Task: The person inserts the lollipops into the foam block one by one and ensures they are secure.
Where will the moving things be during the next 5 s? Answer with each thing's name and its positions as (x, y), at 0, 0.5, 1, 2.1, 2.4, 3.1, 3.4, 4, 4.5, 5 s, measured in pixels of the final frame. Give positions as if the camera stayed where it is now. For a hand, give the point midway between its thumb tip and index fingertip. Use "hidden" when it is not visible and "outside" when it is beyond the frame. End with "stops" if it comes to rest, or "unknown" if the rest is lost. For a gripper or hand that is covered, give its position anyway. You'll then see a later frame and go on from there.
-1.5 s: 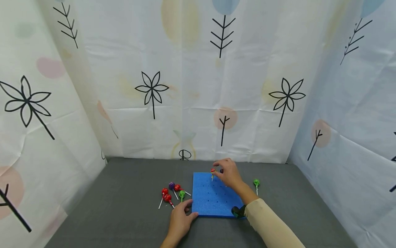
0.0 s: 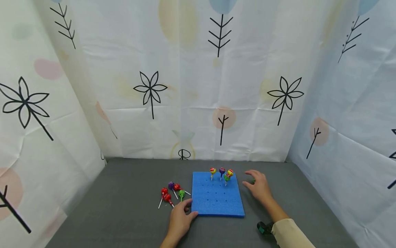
green lollipop: (256, 184) (256, 184) (255, 183) (255, 184) (254, 183) (250, 173) (248, 169) (236, 163) (228, 166) (220, 171)
right hand: (244, 179) (250, 179) (252, 178) (252, 181) (252, 178) (249, 169) (246, 165) (233, 160) (224, 163) (218, 169)

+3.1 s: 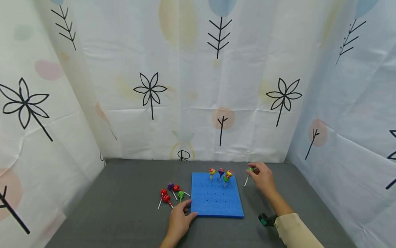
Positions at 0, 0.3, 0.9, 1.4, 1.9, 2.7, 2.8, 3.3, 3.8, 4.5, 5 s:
green lollipop: (249, 174) (247, 170) (235, 164) (227, 166) (219, 172) (215, 176) stops
right hand: (248, 169) (245, 165) (232, 161) (223, 164) (217, 169) (211, 174) (211, 175) (211, 175) (211, 177) (214, 175) (225, 175)

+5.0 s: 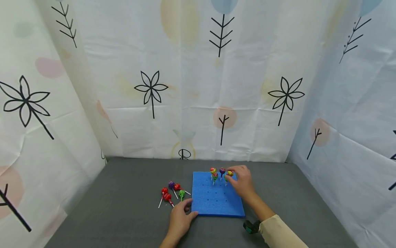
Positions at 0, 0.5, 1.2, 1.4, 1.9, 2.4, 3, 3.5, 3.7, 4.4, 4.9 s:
green lollipop: (182, 196) (182, 196) (182, 196) (182, 196) (182, 196) (182, 196) (182, 194) (182, 194) (182, 192) (188, 174) (192, 172)
left hand: (194, 208) (194, 208) (193, 206) (192, 205) (187, 196) (185, 190) (183, 193) (183, 194) (184, 191) (188, 172) (189, 170)
right hand: (226, 174) (233, 183) (236, 193) stops

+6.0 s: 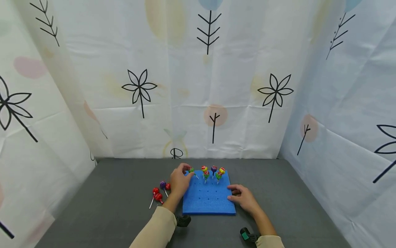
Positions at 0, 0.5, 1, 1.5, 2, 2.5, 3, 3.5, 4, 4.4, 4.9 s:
left hand: (191, 170) (197, 169) (197, 170) (196, 170) (192, 173) (182, 176) (174, 182) (169, 186) stops

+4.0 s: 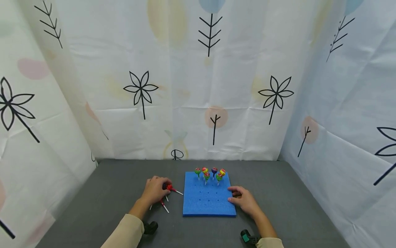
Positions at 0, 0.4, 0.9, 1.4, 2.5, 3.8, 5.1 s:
red lollipop: (171, 189) (172, 188) (173, 188) (176, 182) (185, 175) (194, 177) (195, 178)
left hand: (169, 189) (170, 189) (171, 187) (175, 181) (184, 172) (194, 175) (195, 177)

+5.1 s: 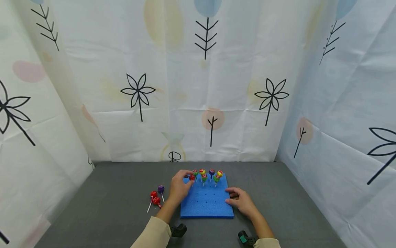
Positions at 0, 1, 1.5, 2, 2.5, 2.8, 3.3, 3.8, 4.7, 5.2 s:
purple lollipop: (161, 192) (161, 192) (161, 192) (161, 192) (161, 192) (161, 191) (161, 190) (161, 190) (164, 183) (172, 181)
left hand: (193, 178) (183, 184) (173, 188) (167, 189) (164, 190) (164, 189) (163, 190) (163, 190) (166, 181) (174, 177)

